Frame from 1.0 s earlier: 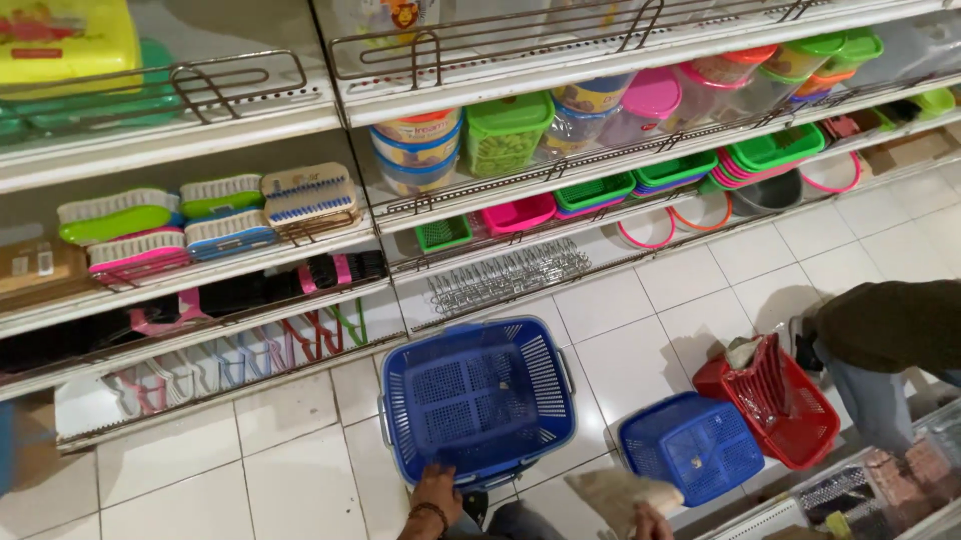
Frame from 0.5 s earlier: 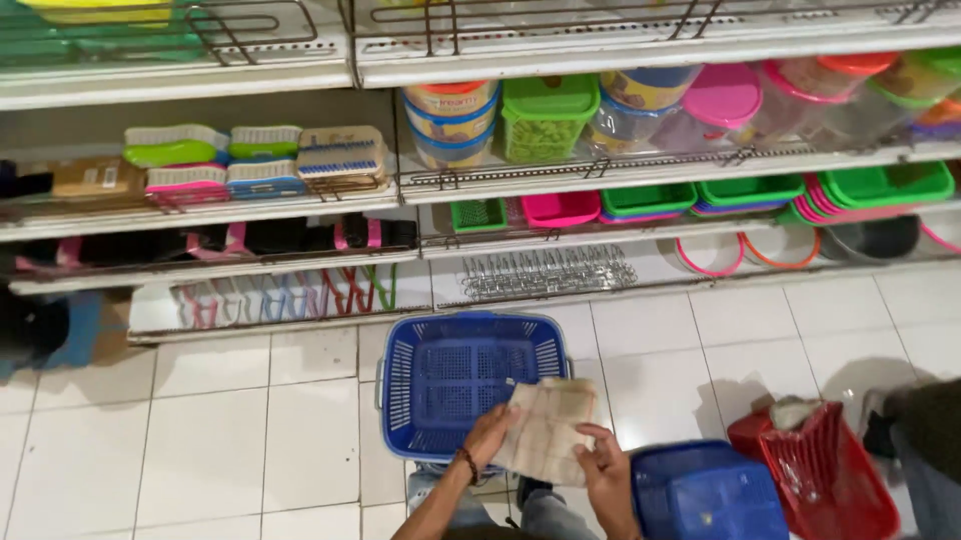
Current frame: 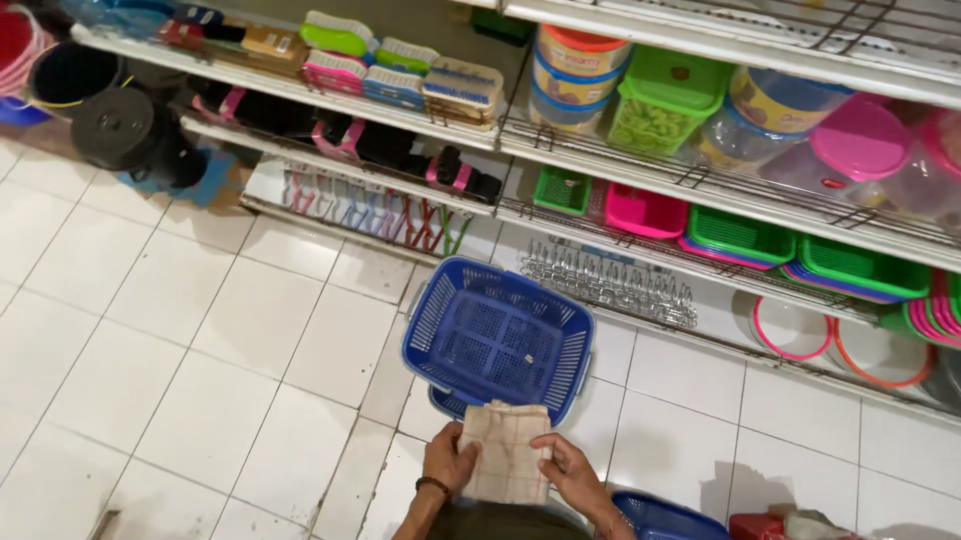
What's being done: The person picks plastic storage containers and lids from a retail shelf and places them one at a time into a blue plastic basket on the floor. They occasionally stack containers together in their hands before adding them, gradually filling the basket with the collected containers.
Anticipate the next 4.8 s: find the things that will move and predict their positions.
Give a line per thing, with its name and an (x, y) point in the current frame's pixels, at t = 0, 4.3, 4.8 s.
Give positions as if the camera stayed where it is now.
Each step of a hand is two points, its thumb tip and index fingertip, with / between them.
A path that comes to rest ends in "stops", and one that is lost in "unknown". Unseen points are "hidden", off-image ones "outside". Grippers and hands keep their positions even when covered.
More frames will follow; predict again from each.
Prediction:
left hand: (477, 444)/(469, 437) outside outside

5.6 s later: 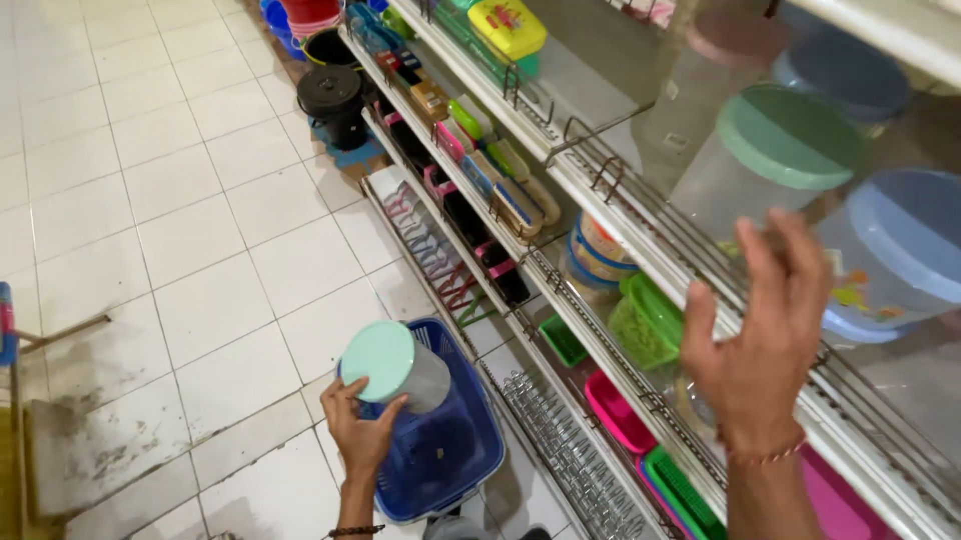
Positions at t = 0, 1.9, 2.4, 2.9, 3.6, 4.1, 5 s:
large clear container with mint green lid: (763, 168) hidden hidden (511, 217) (412, 394) (421, 378) (432, 363)
left hand: (404, 398)/(363, 378) (405, 396)/(408, 425) (390, 403)/(388, 413) (415, 406)/(414, 414) (406, 421)/(407, 416) (414, 392)/(406, 387) (488, 356)/(488, 344)

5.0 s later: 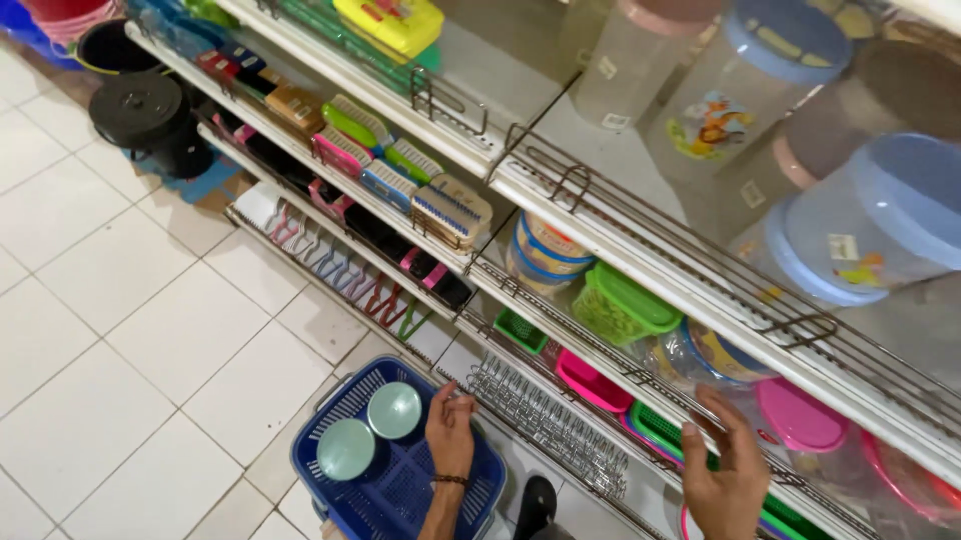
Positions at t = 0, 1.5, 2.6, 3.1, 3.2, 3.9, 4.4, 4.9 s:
wide clear container with blue lid: (886, 218) (856, 423) (426, 486) (419, 463) (417, 469) (379, 393) (356, 408) (328, 433)
wide clear container with blue lid: (784, 266) (828, 285) (416, 451) (409, 432) (408, 435) (389, 416) (374, 401) (374, 401)
left hand: (462, 400)/(456, 385) (888, 539)/(739, 330) (415, 500)/(395, 482) (412, 471)/(393, 459) (409, 480)/(388, 464) (377, 403)/(356, 406) (345, 423)/(338, 416) (326, 451)/(315, 449)
right hand: (688, 424)/(705, 398) outside (442, 499)/(445, 444) (478, 492)/(489, 456) (501, 498)/(512, 466) (532, 519)/(548, 481) (537, 504)/(552, 476) (545, 497)/(553, 481)

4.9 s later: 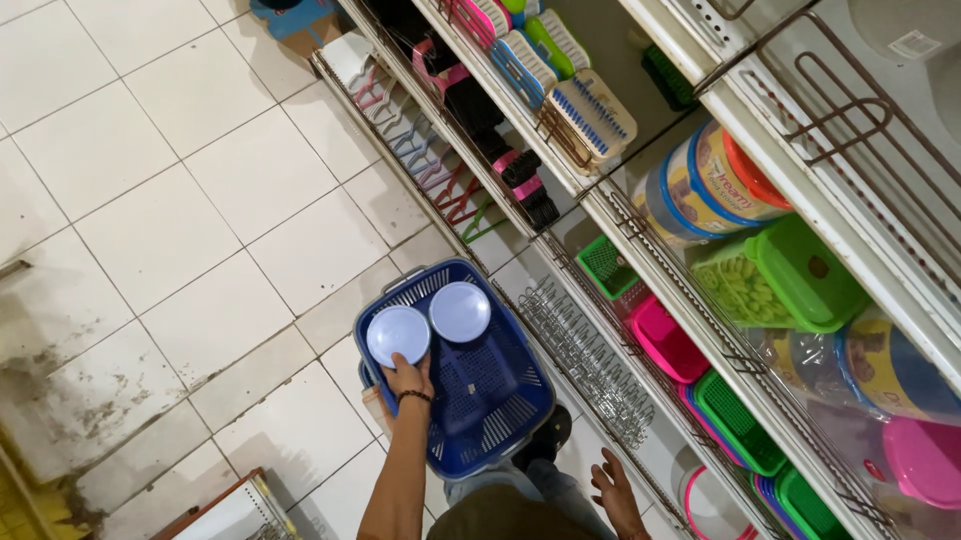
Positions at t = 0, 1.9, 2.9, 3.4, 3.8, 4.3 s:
wide clear container with blue lid: (398, 336) (386, 355) stops
tall clear container with pink lid: hidden hidden (433, 402) (423, 381) (417, 402) (413, 404)
left hand: (396, 353)/(384, 347) (598, 510)/(574, 433) (428, 407)/(413, 397) (412, 393)/(400, 386) (430, 397)/(433, 399) (802, 456)/(812, 435)

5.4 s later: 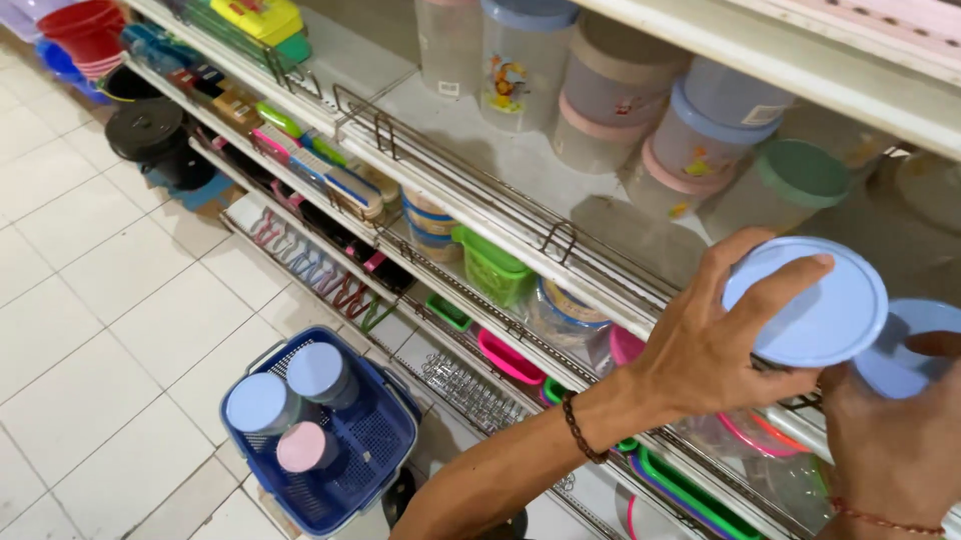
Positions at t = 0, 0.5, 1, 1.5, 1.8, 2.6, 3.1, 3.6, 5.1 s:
slim clear container with blue lid: (796, 303) (441, 365) (294, 447) (285, 448) (286, 439) hidden hidden (304, 442) (304, 442)
slim clear container with blue lid: (905, 348) (628, 383) (335, 436) (282, 421) (269, 423) (262, 433) (273, 438) stops
left hand: (809, 369)/(803, 274) (486, 400)/(405, 334) (316, 459)/(267, 429) (305, 453)/(254, 439) (307, 449)/(263, 429) (308, 445)/(269, 429) (319, 464)/(264, 454) (386, 457)/(375, 442) outside
right hand: (830, 350)/(895, 360) (585, 404)/(637, 354) (333, 450)/(341, 393) (286, 437)/(287, 388) (276, 444)/(272, 398) (269, 468)/(249, 418) (329, 452)/(329, 401) (409, 448)/(412, 422) outside

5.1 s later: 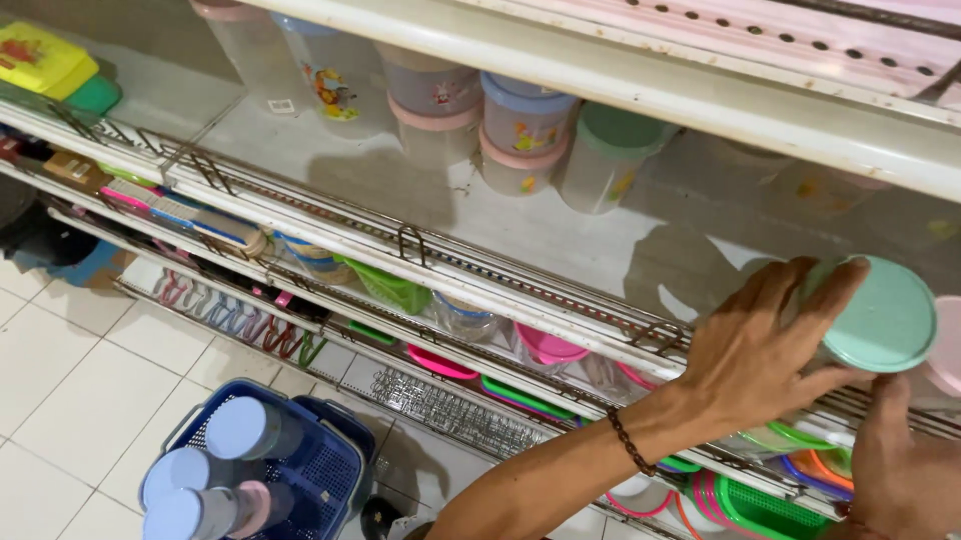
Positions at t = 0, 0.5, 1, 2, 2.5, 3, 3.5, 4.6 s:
slim clear container with mint green lid: (871, 315) (688, 382) (305, 455) (324, 446) (356, 444) (368, 449) (336, 452) hidden
slim clear container with pink lid: (943, 348) (588, 397) (369, 428) (265, 412) (270, 413) (277, 425) (268, 426) (282, 436)
left hand: (869, 383)/(845, 269) (690, 439)/(598, 340) (333, 468)/(275, 443) (337, 440)/(306, 451) (356, 445)/(323, 458) (373, 455)/(361, 448) (343, 448)/(336, 451) (370, 414)/(383, 410)

